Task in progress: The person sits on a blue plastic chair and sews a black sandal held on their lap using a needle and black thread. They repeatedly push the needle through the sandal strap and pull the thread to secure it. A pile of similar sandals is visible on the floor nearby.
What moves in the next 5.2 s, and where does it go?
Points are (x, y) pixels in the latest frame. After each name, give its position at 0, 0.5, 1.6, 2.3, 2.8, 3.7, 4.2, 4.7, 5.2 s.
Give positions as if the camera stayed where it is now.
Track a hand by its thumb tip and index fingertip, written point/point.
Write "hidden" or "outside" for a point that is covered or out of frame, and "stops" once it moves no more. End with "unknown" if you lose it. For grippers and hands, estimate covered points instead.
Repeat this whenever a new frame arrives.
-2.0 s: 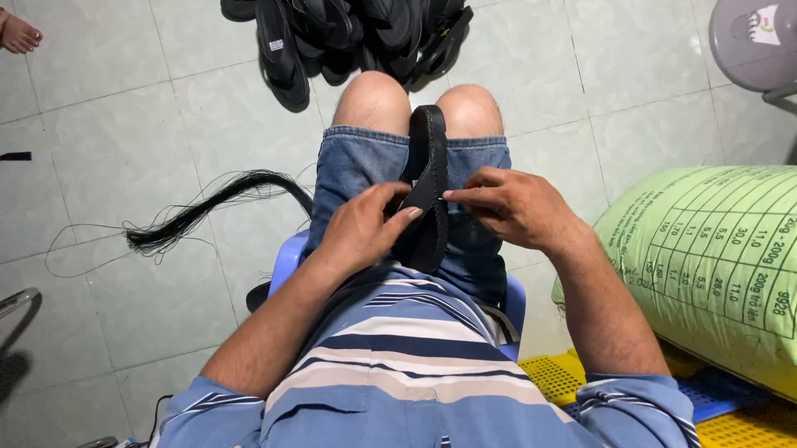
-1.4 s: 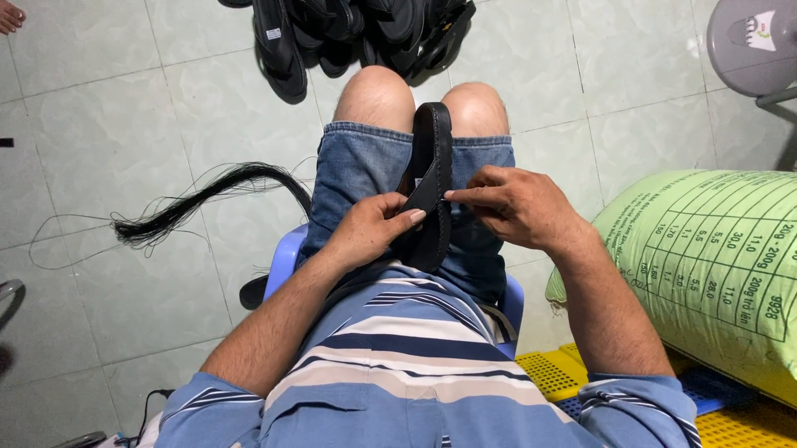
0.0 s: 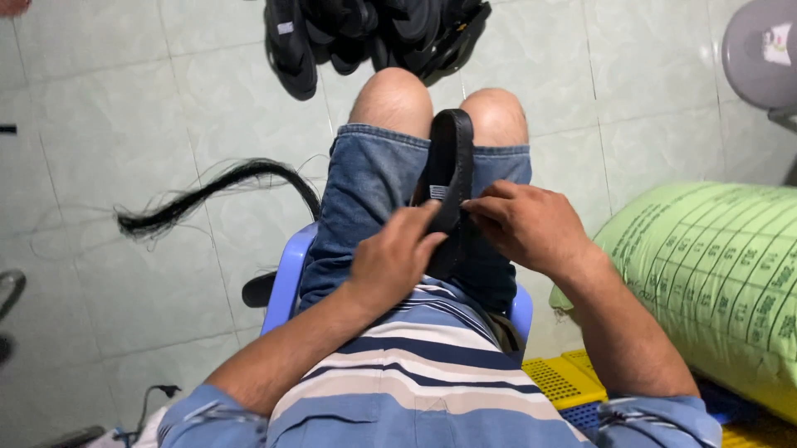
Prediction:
black flip-flop sandal: (447, 187) (447, 200) (453, 197) (454, 202) (454, 202) (450, 198) (459, 197) (452, 194) (450, 194)
wooden-handled sewing awl: hidden (513, 221) (513, 221) (511, 225) (522, 218) (540, 207) (517, 220) (502, 242) (510, 232)
left hand: (441, 238)/(438, 205) (466, 306)/(468, 295) (459, 246)/(446, 249) (370, 196)/(397, 184) (410, 204)/(413, 205) (437, 205)/(438, 186) (466, 230)/(450, 186) (449, 226)/(449, 189) (440, 206)/(448, 188)
right hand: (484, 220)/(469, 209) (479, 252)/(474, 246) (438, 279)/(439, 269) (498, 242)/(494, 222) (492, 232)/(474, 214) (547, 232)/(521, 201) (496, 225)/(497, 217) (480, 243)/(463, 231) (462, 227)/(455, 219)

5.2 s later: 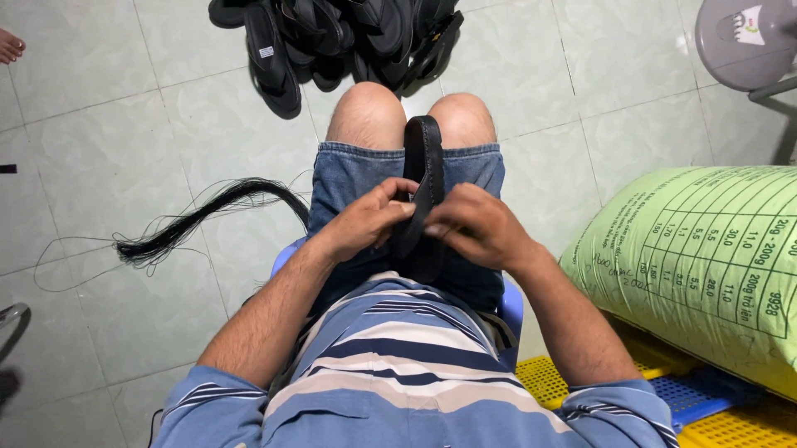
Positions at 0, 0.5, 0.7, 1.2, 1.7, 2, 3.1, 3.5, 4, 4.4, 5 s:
wooden-handled sewing awl: (486, 229) (493, 219) (496, 216) (485, 200) (483, 214) (665, 203) hidden hidden hidden outside (473, 211)
left hand: (412, 208)/(420, 190) (392, 216)/(403, 205) (402, 219)/(406, 212) (354, 176)/(371, 157) (405, 207)/(425, 186) (291, 174)/(308, 179) (365, 177)/(368, 168) (424, 221)/(408, 144) (430, 217)/(428, 173) (428, 215)/(426, 210) (413, 218)/(413, 216)
right hand: (434, 227)/(427, 220) (768, 160)/(769, 123) (489, 209)/(483, 193) (460, 201)/(463, 193) (456, 201)/(454, 195) (654, 198)/(669, 184) outside outside outside outside (464, 222)/(439, 207)

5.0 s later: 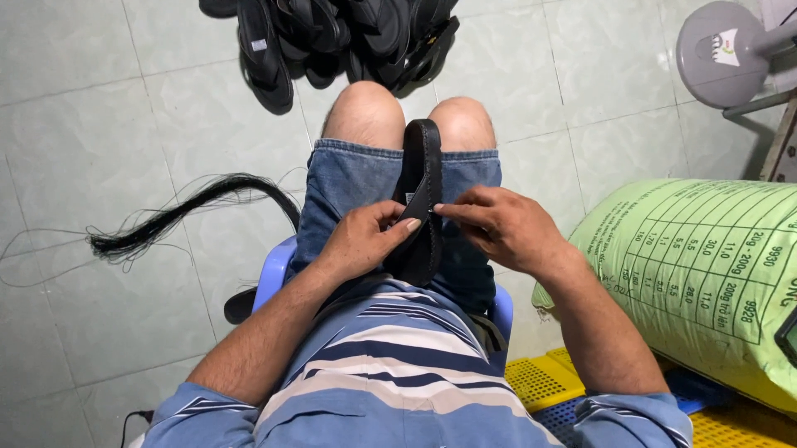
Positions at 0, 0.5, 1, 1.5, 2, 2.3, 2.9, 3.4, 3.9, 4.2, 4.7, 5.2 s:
wooden-handled sewing awl: (471, 217) (468, 218) (466, 219) (463, 220) (519, 209) (517, 238) (520, 210) (475, 222) (483, 214) (481, 215) (489, 220) (472, 209)
left hand: (413, 223)/(412, 220) (418, 227)/(419, 223) (374, 224)/(379, 217) (401, 207)/(403, 187) (399, 216)/(430, 187) (444, 224)/(450, 212) (422, 245)/(424, 237) (387, 219)/(394, 218) (406, 215)/(419, 197) (405, 201)/(425, 187) (331, 183)/(344, 153) (414, 220)/(406, 207)
right hand: (464, 228)/(440, 212) (458, 231)/(439, 215) (450, 228)/(435, 212) (450, 229)/(437, 209) (518, 225)/(486, 195) (487, 249)/(481, 178) (509, 204)/(503, 203) (470, 224)/(456, 199) (455, 209)/(451, 205) (448, 210)/(449, 203) (476, 231)/(460, 210) (468, 215)/(445, 204)

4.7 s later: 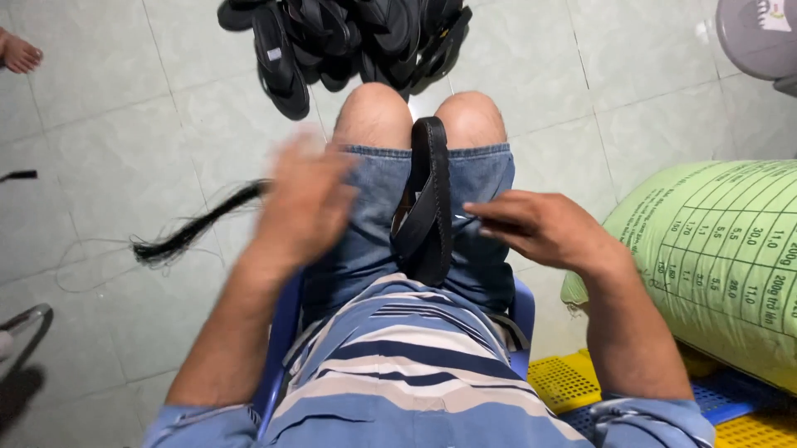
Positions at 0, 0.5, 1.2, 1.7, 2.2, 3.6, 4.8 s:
black flip-flop sandal: (425, 202) (426, 201) (423, 193) (420, 189) (441, 196) (444, 209) (440, 216)
wooden-handled sewing awl: (496, 221) (479, 211) hidden hidden hidden hidden hidden
left hand: (335, 191)/(346, 161) (420, 224)/(413, 211) (446, 240)/(449, 224) (444, 241)/(449, 222) (455, 254)/(468, 234) (410, 223)/(457, 208) (415, 250)/(426, 236)
right hand: (482, 233)/(465, 212) (475, 217)/(451, 206) (474, 226)/(456, 213) (461, 223)/(453, 211) (479, 231)/(472, 219) (524, 247)/(483, 210) unknown

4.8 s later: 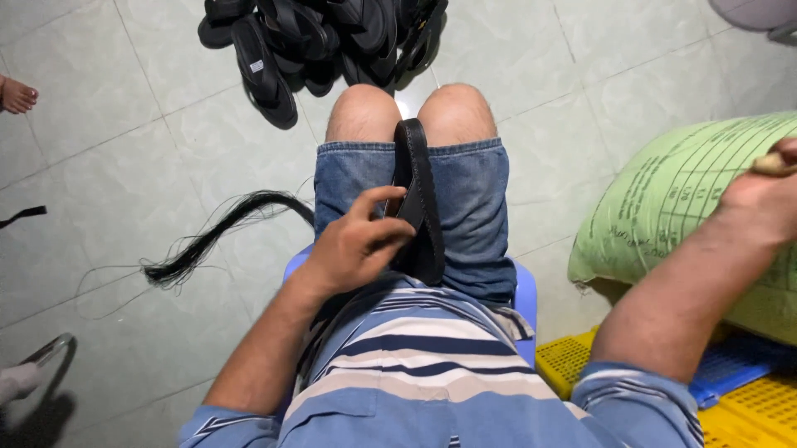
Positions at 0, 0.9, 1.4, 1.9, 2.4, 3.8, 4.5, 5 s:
wooden-handled sewing awl: hidden (462, 201) (469, 211) hidden hidden hidden (467, 205) (487, 199)
left hand: (399, 239)/(409, 225) (390, 219)/(411, 201) (303, 182)/(293, 164) (409, 222)/(405, 215) (410, 218)/(408, 215) (383, 221)/(421, 199) (417, 207)/(421, 198) (412, 231)/(414, 224)

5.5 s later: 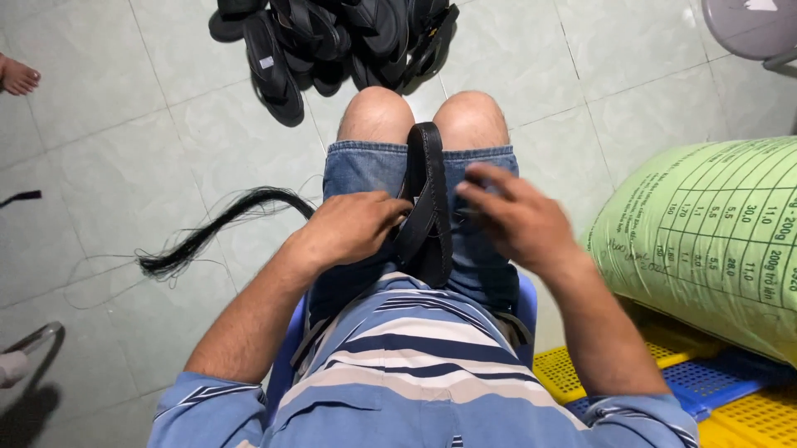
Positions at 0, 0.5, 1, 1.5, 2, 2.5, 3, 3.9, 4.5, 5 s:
black flip-flop sandal: (426, 207) (424, 206) (417, 201) (421, 204) (420, 202) (412, 194) (417, 202) (429, 203) stops
wooden-handled sewing awl: (491, 205) (481, 210) (511, 218) (474, 208) hidden hidden hidden (516, 205) hidden hidden
left hand: (399, 219)/(406, 210) (402, 217)/(416, 194) (296, 191)/(297, 192) (419, 225)/(417, 209) (429, 225)/(425, 216) (444, 237)/(441, 215) (377, 231)/(381, 227) (431, 213)/(450, 180) (433, 233)/(436, 227) (403, 219)/(417, 203)
right hand: (496, 212)/(469, 186) (449, 205)/(443, 199) (489, 239)/(475, 212) (463, 216)/(442, 205) (466, 218)/(443, 207) (456, 211)/(445, 203) (455, 216)/(440, 204) (514, 216)/(481, 187) (462, 225)/(467, 218) (511, 193)/(496, 191)

